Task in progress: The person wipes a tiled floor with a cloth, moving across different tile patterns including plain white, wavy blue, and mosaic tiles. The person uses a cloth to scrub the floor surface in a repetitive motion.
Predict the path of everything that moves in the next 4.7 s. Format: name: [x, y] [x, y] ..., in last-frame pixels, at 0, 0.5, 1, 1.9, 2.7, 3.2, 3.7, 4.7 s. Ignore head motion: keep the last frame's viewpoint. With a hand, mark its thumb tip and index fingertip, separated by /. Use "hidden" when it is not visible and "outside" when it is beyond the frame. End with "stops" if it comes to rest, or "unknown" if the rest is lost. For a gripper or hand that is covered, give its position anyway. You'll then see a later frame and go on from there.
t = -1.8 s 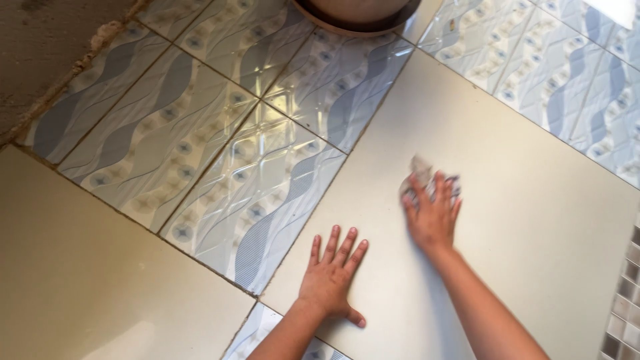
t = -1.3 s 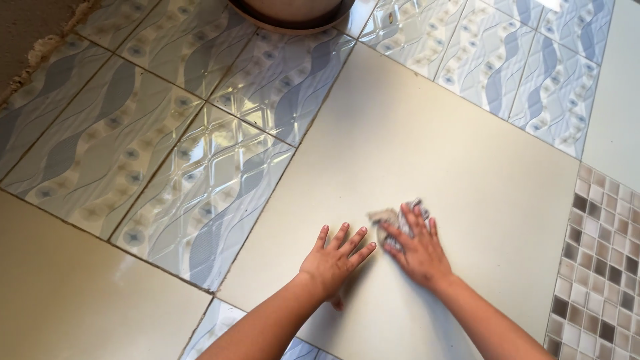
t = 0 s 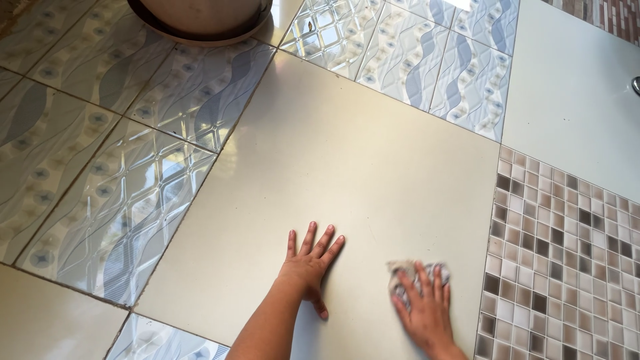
grey cleaning cloth: [417, 281] [408, 304] [454, 237] [474, 283] [541, 326] [529, 340] outside outside
left hand: [319, 323]/[341, 236] [320, 322]/[343, 237] [355, 322]/[379, 244] [435, 352]/[438, 266] [440, 357]/[444, 269] [439, 349]/[446, 272] outside/[491, 304] outside/[524, 343]
right hand: [394, 297]/[400, 269] [390, 325]/[391, 297] [430, 242]/[439, 223] [457, 295]/[460, 269] [517, 332]/[526, 312] [504, 346]/[519, 328] outside/[536, 345] outside

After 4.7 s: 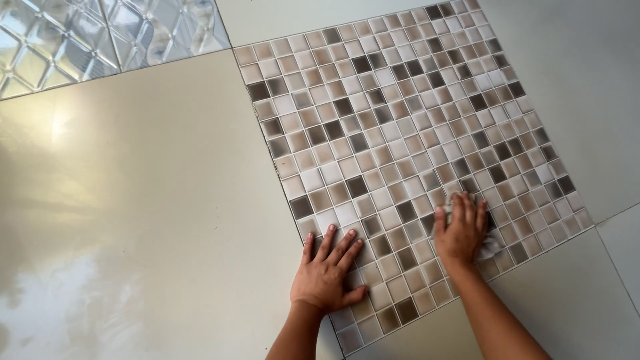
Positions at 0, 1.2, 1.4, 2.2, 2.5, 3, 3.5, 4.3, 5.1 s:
grey cleaning cloth: [468, 222] [391, 240] [417, 171] [373, 166] [393, 136] [426, 188] [451, 257] [419, 237] [442, 324]
left hand: [365, 288]/[357, 238] [365, 283]/[357, 235] [366, 285]/[358, 236] [369, 285]/[353, 230] [368, 284]/[352, 230] [367, 283]/[352, 230] [367, 283]/[352, 231] [343, 275]/[315, 232] outside/[409, 291]
right hand: [432, 208]/[449, 192] [363, 265]/[359, 232] [388, 178]/[395, 150] [346, 185]/[344, 156] [366, 136]/[372, 111] [405, 186]/[416, 163] [424, 262]/[432, 234] [385, 240]/[398, 211] [409, 325]/[426, 292]

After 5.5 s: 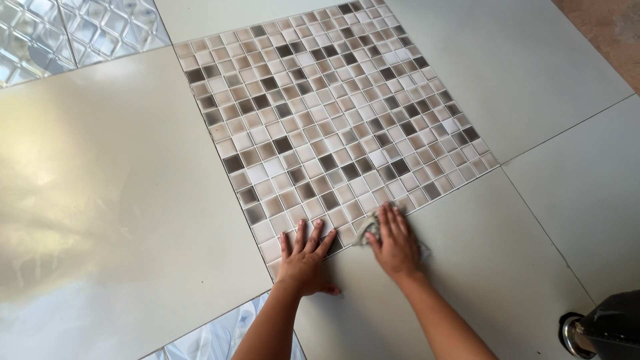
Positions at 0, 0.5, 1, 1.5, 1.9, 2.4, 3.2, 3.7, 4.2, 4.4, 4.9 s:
grey cleaning cloth: [385, 231] [376, 264] [405, 253] [422, 243] [497, 186] [455, 197] [438, 165] [493, 179] [512, 202] [530, 216] [501, 229]
left hand: [336, 301]/[333, 231] [343, 292]/[332, 229] [372, 260]/[366, 222] [412, 248]/[398, 211] [424, 250]/[412, 217] [422, 247]/[411, 216] [423, 247]/[412, 216] [424, 247]/[413, 215] [422, 247]/[411, 216] [423, 247]/[411, 215] [441, 287]/[424, 226]
right hand: [368, 235]/[382, 207] [356, 277]/[354, 250] [395, 265]/[390, 241] [394, 273]/[395, 244] [475, 194]/[491, 179] [450, 212]/[452, 193] [430, 175]/[431, 157] [468, 193]/[485, 177] [492, 209]/[509, 194] [499, 217]/[525, 208] [482, 241]/[491, 222]

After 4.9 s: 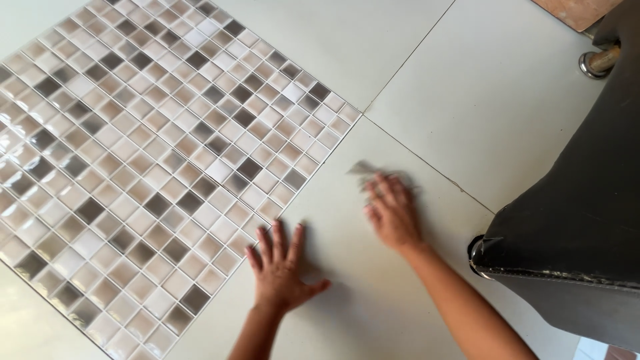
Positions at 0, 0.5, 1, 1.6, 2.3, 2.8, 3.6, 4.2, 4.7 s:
grey cleaning cloth: [380, 186] [379, 250] [426, 217] [382, 235] [431, 207] [442, 192] [368, 167] [330, 159] [327, 180]
left hand: [330, 288]/[295, 227] [328, 317]/[301, 230] [326, 319]/[300, 231] [324, 320]/[301, 226] [320, 316]/[303, 225] [322, 314]/[303, 224] [321, 314]/[304, 223] [322, 313]/[303, 225] [318, 293]/[288, 222]
right hand: [367, 208]/[369, 183] [352, 281]/[365, 243] [392, 234]/[419, 203] [357, 257]/[372, 220] [410, 213]/[434, 193] [414, 182]/[446, 168] [341, 185]/[354, 154] [310, 185]/[322, 142] [309, 205]/[314, 173]

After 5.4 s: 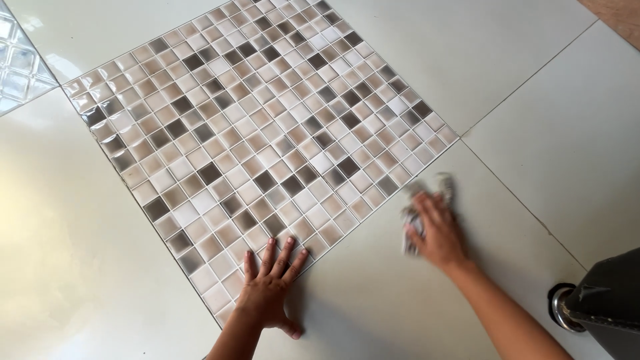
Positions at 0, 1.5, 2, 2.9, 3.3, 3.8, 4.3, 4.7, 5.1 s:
grey cleaning cloth: [427, 209] [324, 224] [379, 212] [348, 200] [285, 228] [284, 212] [334, 211] [321, 241] [299, 256]
left hand: [295, 346]/[304, 251] [297, 345]/[304, 253] [296, 347]/[305, 253] [291, 323]/[293, 253] [247, 272]/[237, 235] [237, 264]/[236, 236] [230, 259]/[236, 236] stops
right hand: [406, 226]/[416, 195] [310, 255]/[305, 220] [362, 238]/[367, 203] [332, 224]/[336, 190] [258, 251]/[269, 225] [254, 236]/[273, 203] [308, 218]/[332, 196] [304, 266]/[315, 233] [266, 294]/[285, 255]

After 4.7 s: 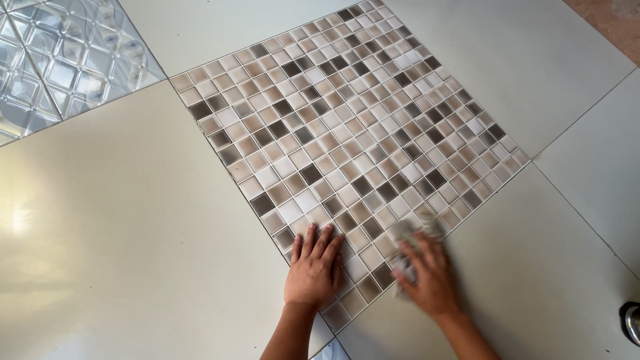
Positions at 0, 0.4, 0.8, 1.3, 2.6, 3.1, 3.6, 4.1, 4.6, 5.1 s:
grey cleaning cloth: [415, 245] [396, 258] [446, 220] [382, 206] [455, 273] [479, 337] outside outside outside outside
left hand: [337, 256]/[339, 235] [337, 257]/[339, 234] [337, 258]/[338, 234] [356, 272]/[337, 226] [358, 280]/[341, 232] [382, 333]/[385, 273] outside/[435, 339] outside/[448, 333] outside/[451, 320] outside/[534, 353]
right hand: [397, 269]/[408, 237] [363, 294]/[380, 256] [419, 230]/[439, 211] [353, 231]/[364, 201] [418, 279]/[444, 261] [448, 348]/[470, 323] outside outside outside outside

